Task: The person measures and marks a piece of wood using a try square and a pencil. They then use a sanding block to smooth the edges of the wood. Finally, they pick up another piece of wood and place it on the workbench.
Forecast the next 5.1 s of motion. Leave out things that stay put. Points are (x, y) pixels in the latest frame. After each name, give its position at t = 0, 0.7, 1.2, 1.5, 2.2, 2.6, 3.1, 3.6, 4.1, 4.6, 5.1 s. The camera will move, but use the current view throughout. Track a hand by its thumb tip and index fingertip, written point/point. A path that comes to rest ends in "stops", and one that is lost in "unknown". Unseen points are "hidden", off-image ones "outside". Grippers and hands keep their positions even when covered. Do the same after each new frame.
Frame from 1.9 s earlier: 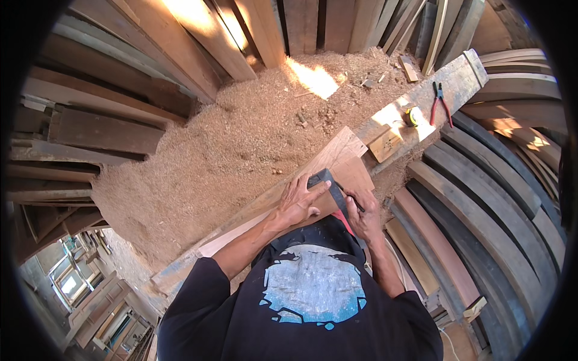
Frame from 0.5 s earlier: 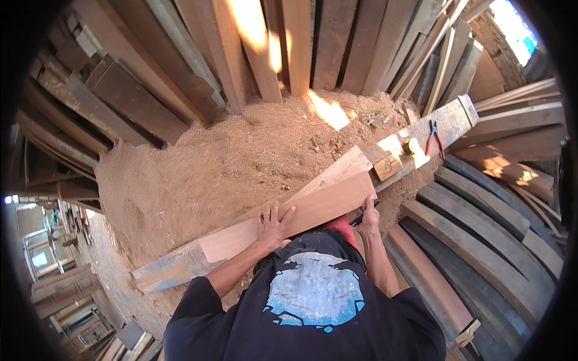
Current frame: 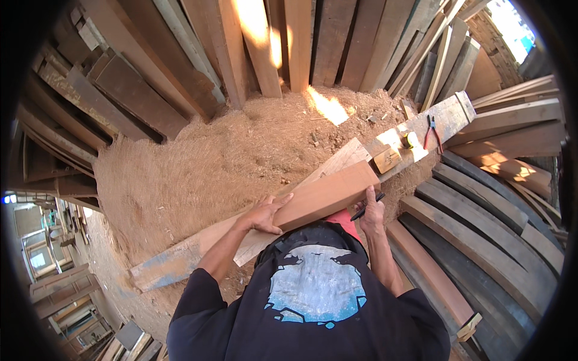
reddish-brown wooden plank: (303, 206) (291, 194) (286, 201) (290, 195) (314, 190) stops
metal try square: (359, 213) (371, 183) (372, 191) (396, 202) (335, 174) (330, 164) (332, 161) stops
black pencil: (374, 201) (362, 177) (372, 192) (399, 212) (366, 199) (346, 190) (348, 190) (349, 190) (348, 190) (348, 191) (383, 195)
left hand: (279, 234)/(291, 194) (279, 213)/(277, 187) (281, 205)/(277, 178) (280, 185)/(283, 183) (322, 195)/(312, 166) (334, 199)/(335, 168) (334, 195)/(343, 174) (335, 194)/(343, 173) unknown
right hand: (370, 187)/(365, 193) (354, 166)/(350, 173) (364, 187)/(359, 194) (397, 205)/(389, 206) (351, 194)/(348, 196) (339, 187)/(337, 189) (339, 186)/(338, 186) (339, 185)/(338, 185) (339, 185)/(338, 185) (339, 185)/(337, 187) (381, 183)/(378, 182)

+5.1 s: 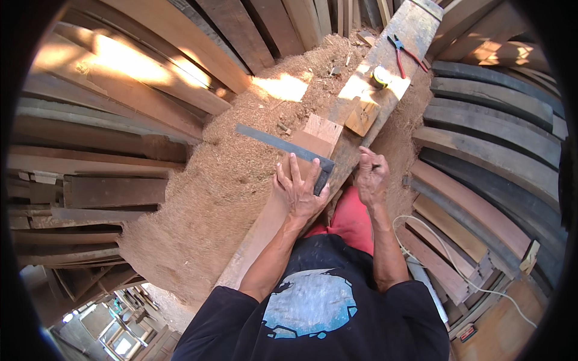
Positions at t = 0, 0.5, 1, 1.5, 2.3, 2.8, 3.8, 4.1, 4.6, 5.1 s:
metal try square: (296, 150) (292, 149) (297, 151) (291, 148) (296, 160) (292, 167) stops
black pencil: (373, 166) (316, 147) (351, 158) (316, 150) (336, 177) (333, 185) (333, 184) (334, 184) (334, 183) (329, 156)
left hand: (325, 188)/(319, 159) (328, 191)/(322, 162) (328, 190)/(321, 163) (328, 191)/(322, 164) (321, 196)/(309, 169) (318, 202)/(312, 177) stops
right hand: (362, 155)/(362, 152) (313, 149)/(309, 142) (347, 160)/(344, 158) (312, 152)/(306, 145) (330, 176)/(330, 183) (324, 185)/(318, 187) (325, 184)/(320, 186) (325, 184)/(323, 187) (325, 184)/(321, 187) (327, 154)/(325, 154)

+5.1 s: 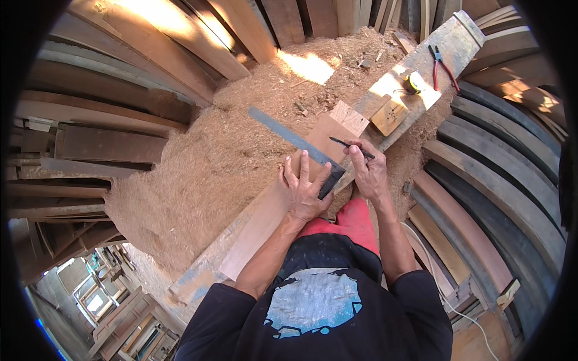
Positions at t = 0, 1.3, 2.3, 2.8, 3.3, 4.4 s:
metal try square: (308, 147) (308, 148) (309, 147) (314, 140) (308, 131) (303, 155)
black pencil: (352, 148) (353, 166) (351, 173) (357, 162) (355, 152) (340, 180)
left hand: (330, 190)/(331, 165) (329, 192)/(330, 165) (329, 191)/(331, 164) (337, 189)/(331, 164) (342, 186)/(336, 157) (320, 197)/(322, 172)
right hand: (351, 146)/(348, 145) (349, 168)/(344, 159) (343, 172)/(343, 170) (349, 162)/(342, 168) (346, 157)/(344, 162) (325, 182)/(325, 183)

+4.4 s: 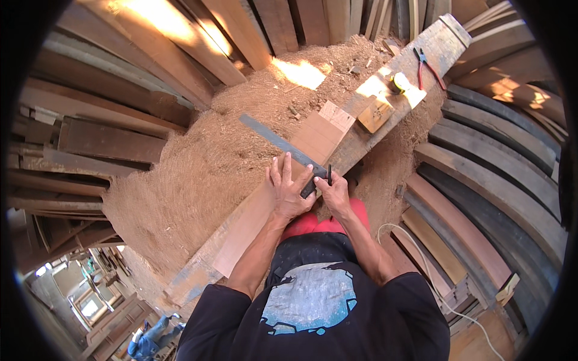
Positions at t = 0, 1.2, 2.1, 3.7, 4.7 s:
metal try square: (294, 152) (297, 149) (298, 136) (295, 144) (297, 148)
black pencil: (330, 176) (331, 172) (332, 133) (322, 147) (319, 141)
left hand: (311, 192)/(312, 167) (315, 189)/(314, 164) (329, 185)/(322, 159) (323, 191)/(320, 166) (317, 191)/(317, 166)
right hand: (316, 178)/(316, 179) (318, 174)/(318, 175) (335, 130)/(332, 127) (321, 147)/(318, 144) (319, 142)/(315, 138)

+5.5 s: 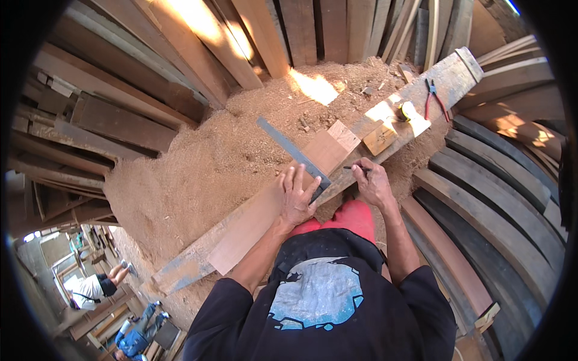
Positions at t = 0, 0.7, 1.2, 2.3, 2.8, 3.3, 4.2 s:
metal try square: (303, 161) (301, 167) (310, 167) (312, 166) (312, 166) stops
black pencil: (358, 168) (363, 172) (324, 179) (326, 178) (327, 178) (365, 170) (333, 171)
left hand: (313, 198)/(318, 178) (271, 167)/(275, 154) (301, 188)/(303, 165) stops
right hand: (356, 166)/(356, 167) (356, 169)/(356, 167) (324, 186)/(325, 175) (327, 184)/(328, 174) (326, 184)/(327, 175) (356, 168)/(356, 165) (332, 171)/(330, 168)

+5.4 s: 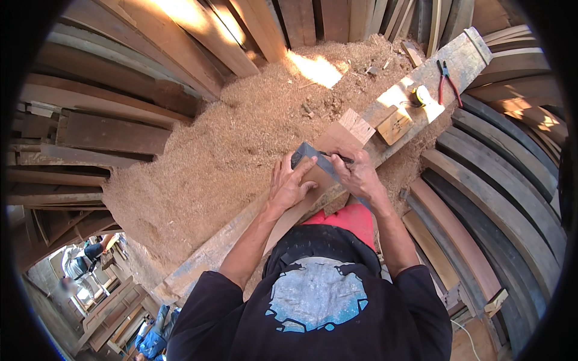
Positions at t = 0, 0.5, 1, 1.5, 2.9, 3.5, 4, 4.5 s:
metal try square: (323, 162) (325, 164) (326, 165) (325, 160) (329, 165) (326, 161) (344, 194) (325, 205)
black pencil: (337, 157) (341, 157) (364, 178) (338, 171) (360, 153) (348, 165) (350, 182) (334, 190)
left hand: (314, 187)/(316, 160) (313, 187)/(315, 160) (315, 188)/(315, 161) (318, 187)/(319, 158) (318, 187)/(319, 158) (318, 187)/(318, 157) (336, 216)/(337, 197) (290, 206)/(279, 183)
right hand: (335, 158)/(332, 156) (340, 159)/(336, 154) (358, 180)/(359, 178) (336, 177)/(338, 167) (360, 153)/(358, 148) (342, 164)/(341, 161) (340, 182)/(337, 190) (323, 185)/(324, 194)

